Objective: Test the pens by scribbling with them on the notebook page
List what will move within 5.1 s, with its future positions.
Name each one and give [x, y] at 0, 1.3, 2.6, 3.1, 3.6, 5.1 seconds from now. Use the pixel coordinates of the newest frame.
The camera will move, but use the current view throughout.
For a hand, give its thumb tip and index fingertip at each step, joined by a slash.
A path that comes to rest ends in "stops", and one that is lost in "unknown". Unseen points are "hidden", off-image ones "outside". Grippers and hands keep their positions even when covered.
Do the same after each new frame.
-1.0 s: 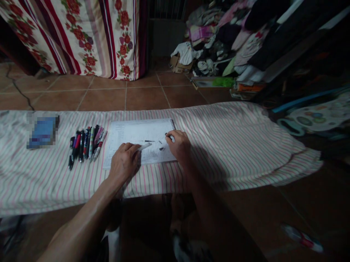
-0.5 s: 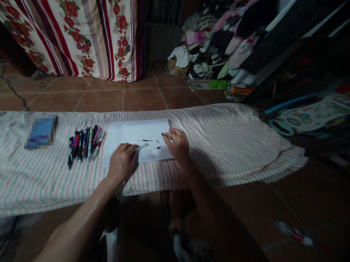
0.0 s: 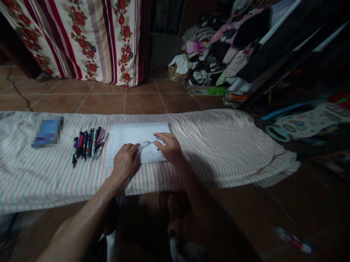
clear pen barrel: [141, 146] [128, 142] [130, 143] [133, 143] [135, 142] [139, 146]
thin ink refill: [150, 142] [145, 142] [155, 129] [159, 127] [162, 127] [155, 132]
left hand: [137, 151]/[140, 145] [127, 148]/[128, 146] [129, 148]/[130, 147] [132, 149]/[133, 148] [135, 149]/[135, 148] [137, 152]/[137, 150]
right hand: [155, 141]/[153, 136] [149, 140]/[146, 139] [158, 132]/[160, 130] [164, 131]/[165, 129] [167, 126]/[168, 124] [166, 124]/[163, 127]

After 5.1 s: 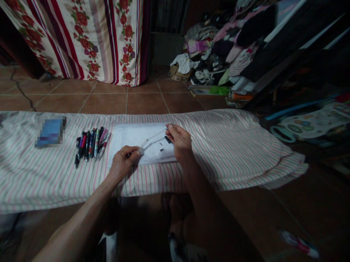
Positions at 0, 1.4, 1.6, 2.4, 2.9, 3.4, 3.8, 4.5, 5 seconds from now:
thin ink refill: [159, 133] [156, 137] [156, 137] [147, 141] stops
right hand: [169, 125]/[166, 127] [164, 129]/[162, 128] [163, 130]/[162, 128] [149, 138]/[150, 137] [148, 140]/[147, 138] [165, 136]/[164, 134] [168, 141]/[165, 140] [162, 144]/[162, 144] [163, 141]/[162, 142]

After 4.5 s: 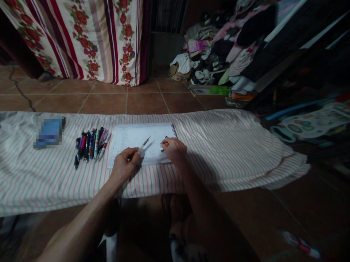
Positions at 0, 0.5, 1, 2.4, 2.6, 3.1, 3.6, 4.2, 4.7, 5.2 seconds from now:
small pen spring: [161, 144] [161, 142] [160, 136] [157, 137] [157, 138] [156, 139] [155, 139] [154, 140] [153, 140] hidden
right hand: [163, 145]/[163, 145] [164, 141]/[162, 142] [160, 137]/[160, 135] [158, 135]/[158, 134] [158, 136]/[157, 134] [157, 137]/[156, 135] [156, 137]/[155, 135] [155, 138]/[154, 136] stops

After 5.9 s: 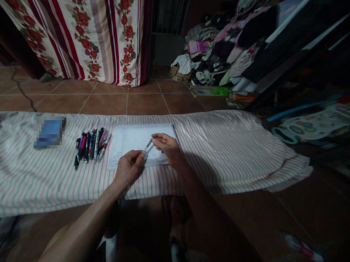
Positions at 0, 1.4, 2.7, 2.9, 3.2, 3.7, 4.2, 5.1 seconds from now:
right hand: [152, 140]/[152, 137] [164, 151]/[162, 149] [163, 149]/[160, 148] [163, 150]/[160, 149] [164, 150]/[161, 147] [171, 143]/[168, 142] [173, 145]/[170, 142] [176, 142]/[171, 139]

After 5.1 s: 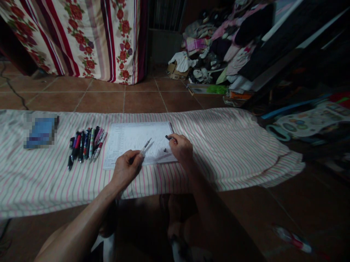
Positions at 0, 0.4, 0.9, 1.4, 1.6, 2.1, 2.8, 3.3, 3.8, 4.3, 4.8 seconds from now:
black pen grip sleeve: [168, 138] [167, 136] [159, 132] [158, 135] [157, 135] [155, 137] [155, 136] [157, 135] [156, 136] stops
right hand: [174, 141]/[168, 137] [171, 138]/[168, 135] [164, 133]/[165, 129] [161, 133]/[161, 129] [159, 133]/[159, 129] [159, 134]/[158, 130] [159, 133]/[158, 130] [160, 132]/[159, 128] [158, 133]/[157, 130] stops

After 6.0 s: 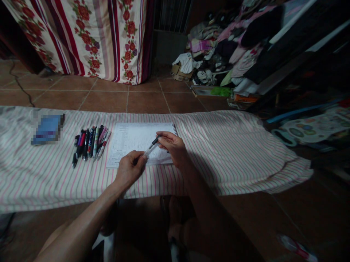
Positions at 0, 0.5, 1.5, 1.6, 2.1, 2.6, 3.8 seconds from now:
black pen grip sleeve: [155, 140] [154, 142] [148, 146] stops
right hand: [158, 138]/[157, 134] [157, 139]/[157, 134] [150, 145]/[151, 136] [149, 145]/[151, 137] [150, 144]/[148, 139] [148, 144]/[148, 142] [150, 143]/[149, 140]

